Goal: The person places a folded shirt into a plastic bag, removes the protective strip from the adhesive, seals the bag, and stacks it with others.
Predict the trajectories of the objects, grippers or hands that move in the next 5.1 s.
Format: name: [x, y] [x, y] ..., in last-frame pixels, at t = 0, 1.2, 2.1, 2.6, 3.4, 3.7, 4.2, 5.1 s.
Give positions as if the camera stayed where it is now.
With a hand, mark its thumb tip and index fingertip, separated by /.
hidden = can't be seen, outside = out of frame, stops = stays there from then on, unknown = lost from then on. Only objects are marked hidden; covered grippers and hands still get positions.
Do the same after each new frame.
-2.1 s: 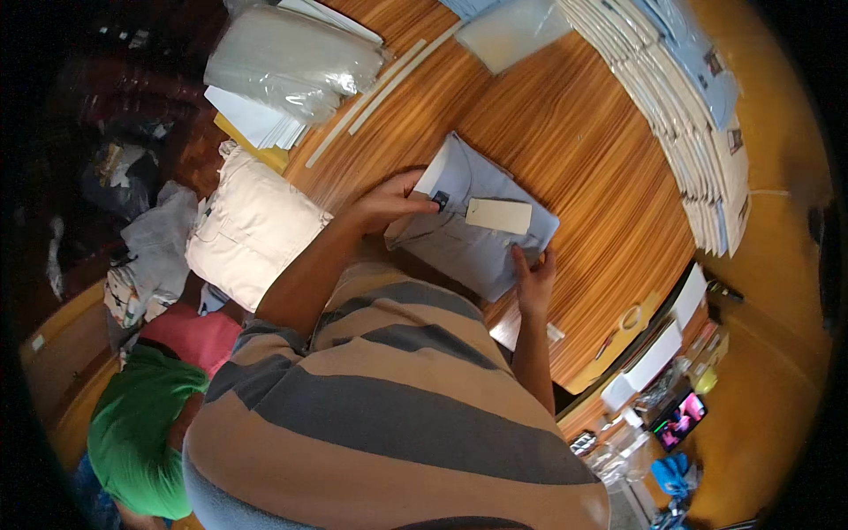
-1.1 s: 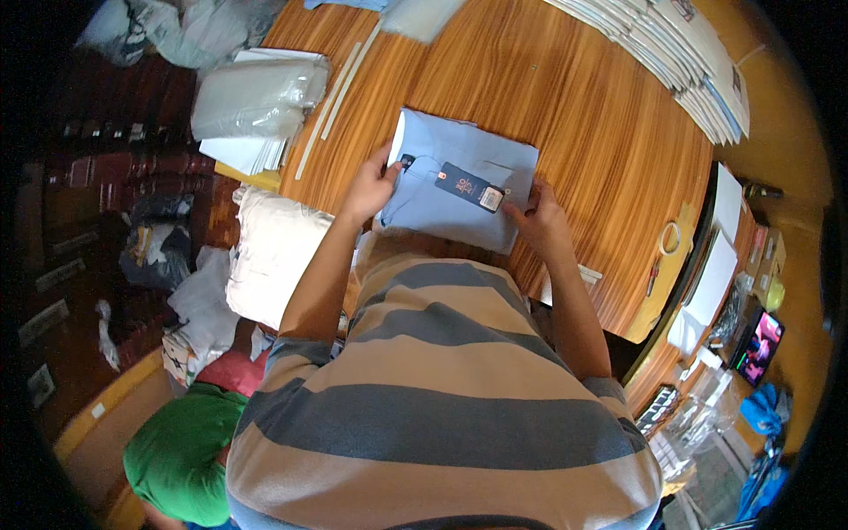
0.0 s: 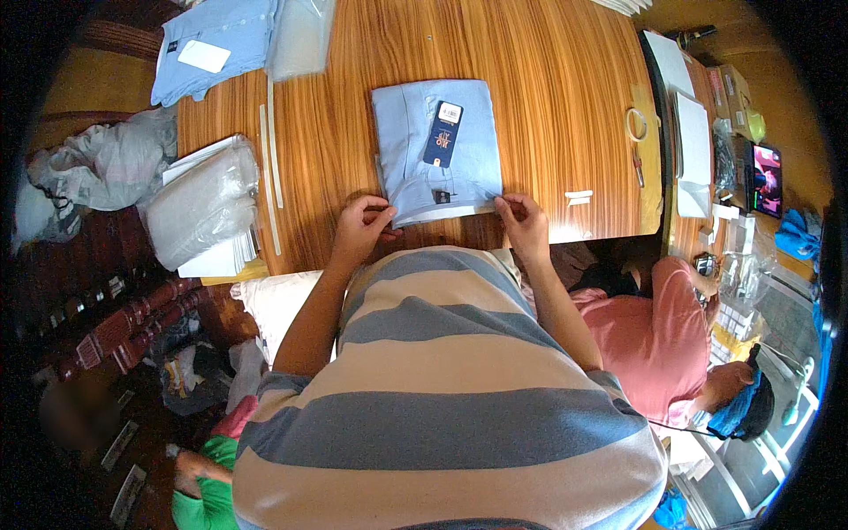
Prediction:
clear plastic bag: hidden [302, 40] outside [395, 17] [442, 29] [449, 8] [430, 26] [439, 163]
left hand: [391, 209]/[386, 200] [413, 227]/[394, 235] [345, 64]/[315, 45] [409, 72]/[419, 59] [354, 278]/[257, 235] [407, 85]/[385, 69] [377, 78]/[372, 78] [388, 108]/[384, 108]
right hand: [497, 203]/[502, 201] [481, 121]/[495, 126] outside [483, 94]/[511, 61] [550, 6]/[543, 21] [535, 40]/[529, 51] [466, 68]/[473, 67] [490, 105]/[498, 103]

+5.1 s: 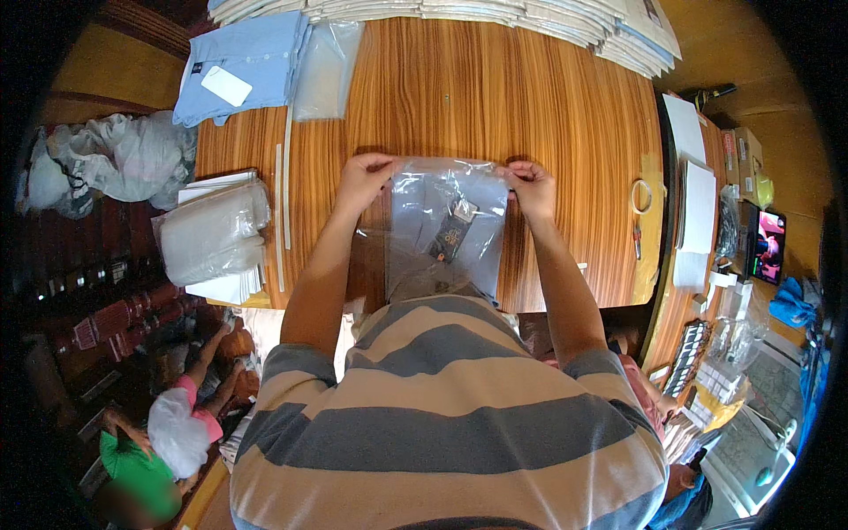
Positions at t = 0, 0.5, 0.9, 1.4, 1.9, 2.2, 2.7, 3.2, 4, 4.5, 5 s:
clear plastic bag: [444, 225] [442, 228] [442, 226] [433, 223] [431, 227] [432, 224] [431, 224] [432, 225] [444, 211] [445, 212] [447, 197]
left hand: [401, 165]/[398, 163] [398, 163]/[395, 166] [410, 158]/[409, 159] [390, 172]/[384, 171] [375, 186]/[377, 190] [377, 184]/[377, 179] [386, 166]/[386, 171] [376, 191]/[377, 196] [400, 250]/[386, 226] [391, 250]/[373, 233] [405, 236]/[403, 215]
right hand: [501, 170]/[509, 168] [504, 182]/[502, 185] [503, 188]/[501, 191] [487, 183]/[489, 186] [485, 195]/[487, 196] [483, 195]/[485, 197] [484, 196]/[485, 194] [484, 196]/[483, 193] [483, 253]/[496, 237] [476, 256]/[498, 220] [481, 229]/[493, 216]

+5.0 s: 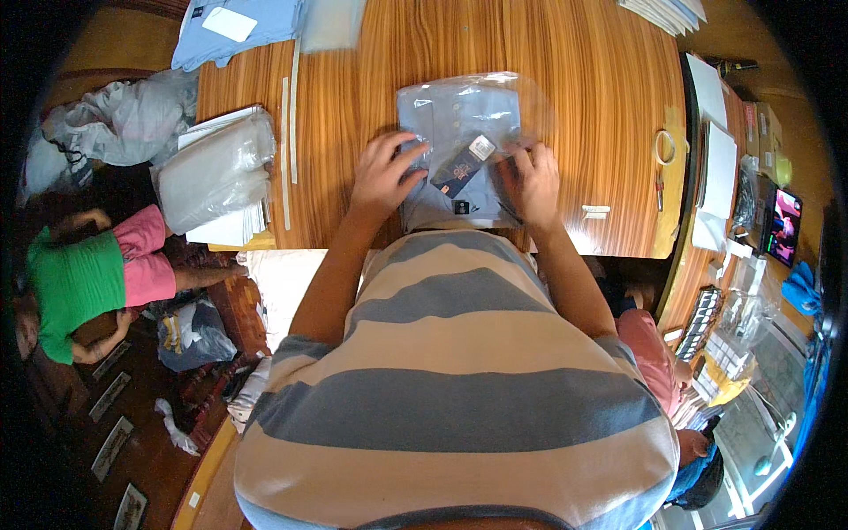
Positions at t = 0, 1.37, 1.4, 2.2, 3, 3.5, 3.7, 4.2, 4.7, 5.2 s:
folded light blue shirt with tag: [460, 156] [460, 155] [460, 154] [455, 161] [455, 161] [455, 161] [442, 131] [436, 126] [440, 154] [451, 235]
clear plastic bag: [466, 125] [467, 112] [466, 111] [464, 112] [460, 120] [458, 155] [441, 121] [440, 126] [448, 158] [463, 232]
left hand: [420, 166]/[418, 143] [431, 154]/[428, 136] [428, 154]/[426, 139] [414, 153]/[391, 133] [403, 167]/[401, 161] [400, 240]/[390, 234] [472, 210]/[468, 190] [482, 253]/[497, 206] [438, 228]/[445, 216] [407, 207]/[418, 201]
right hand: [501, 162]/[514, 148] [440, 192]/[446, 168] [442, 191]/[451, 168] [514, 158]/[525, 142] [511, 164]/[519, 158] [507, 241]/[510, 243] [523, 194]/[531, 185] [463, 166]/[470, 166] [474, 215]/[464, 229] [493, 237]/[520, 187]

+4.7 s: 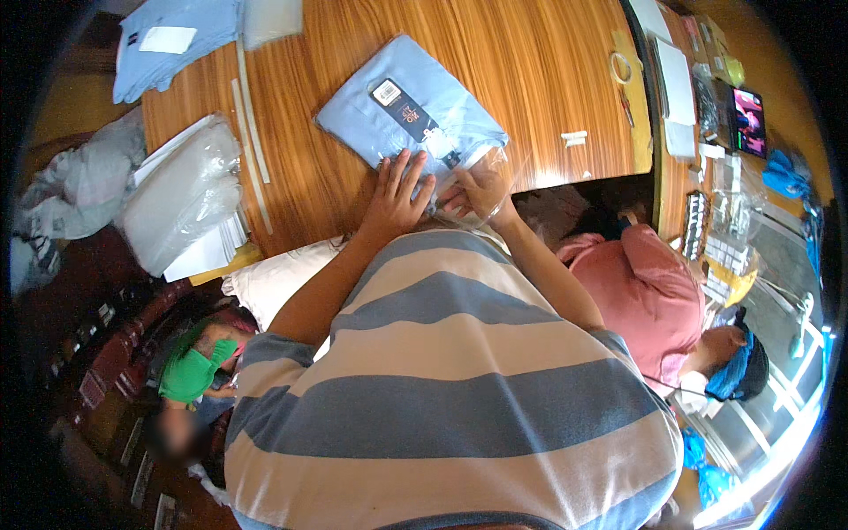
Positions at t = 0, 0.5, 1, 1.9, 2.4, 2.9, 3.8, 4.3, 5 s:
folded light blue shirt with tag: [411, 113] [460, 168] [395, 100] [419, 57] [428, 53] stops
clear plastic bag: [416, 121] [463, 174] [404, 101] [411, 76] [418, 73] [420, 73] [431, 76] stops
left hand: [425, 192]/[428, 177] [403, 157]/[414, 146] [446, 111]/[434, 75] [486, 123]/[498, 89] [485, 126]/[502, 102] [481, 125]/[497, 99] [479, 128]/[508, 109] stops
right hand: [457, 169]/[449, 187] [490, 176]/[502, 123] [485, 130]/[476, 135] [513, 111]/[517, 103] [530, 148]/[526, 137] [504, 136]/[504, 125] [498, 178]/[498, 169] [483, 203]/[475, 192] [453, 162]/[457, 147]

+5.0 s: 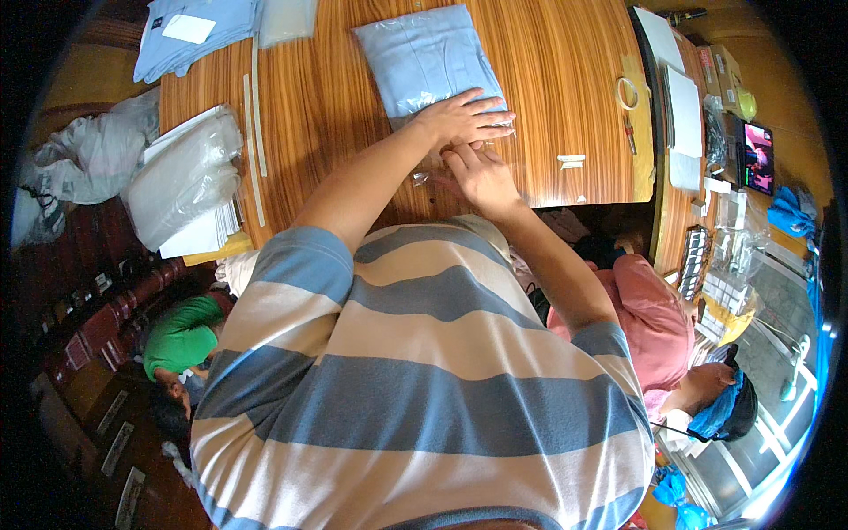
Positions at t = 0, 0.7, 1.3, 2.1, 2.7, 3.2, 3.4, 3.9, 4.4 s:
folded light blue shirt with tag: [431, 69] [432, 69] [430, 72] [421, 109] [421, 109] [419, 101] [420, 101] [421, 96] [421, 94]
clear plastic bag: [435, 85] [437, 84] [434, 91] [428, 121] [418, 115] [416, 103] [417, 102] [416, 98] [418, 95]
left hand: [477, 142]/[510, 131] [479, 139]/[512, 130] [480, 141]/[510, 131] [388, 228]/[408, 202] [371, 150]/[383, 150] [366, 116]/[368, 126] [370, 108]/[360, 125] [400, 134]/[406, 109] [409, 124]/[408, 88]
right hand: [447, 175]/[453, 161] [448, 189]/[455, 167] [453, 202]/[440, 188] [491, 223]/[475, 195] [480, 140]/[479, 146] [477, 107]/[472, 126] [473, 103]/[474, 123] stops

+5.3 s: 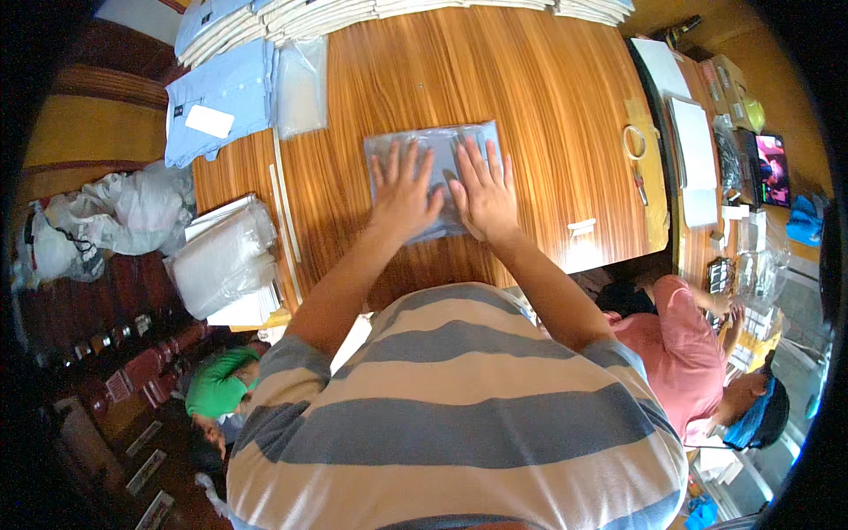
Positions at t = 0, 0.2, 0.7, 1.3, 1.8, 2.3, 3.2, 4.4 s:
left hand: [432, 187]/[428, 147] [445, 182]/[438, 142] [454, 191]/[440, 154] [453, 191]/[442, 151] [416, 178]/[398, 141] [437, 190]/[407, 144] [428, 251]/[414, 173] [438, 167]/[434, 134]
right hand: [448, 186]/[459, 148] [433, 180]/[447, 139] [433, 190]/[449, 148] [436, 187]/[449, 146] [433, 169]/[443, 127] [430, 140]/[437, 118] [438, 180]/[431, 124] [456, 155]/[471, 123]

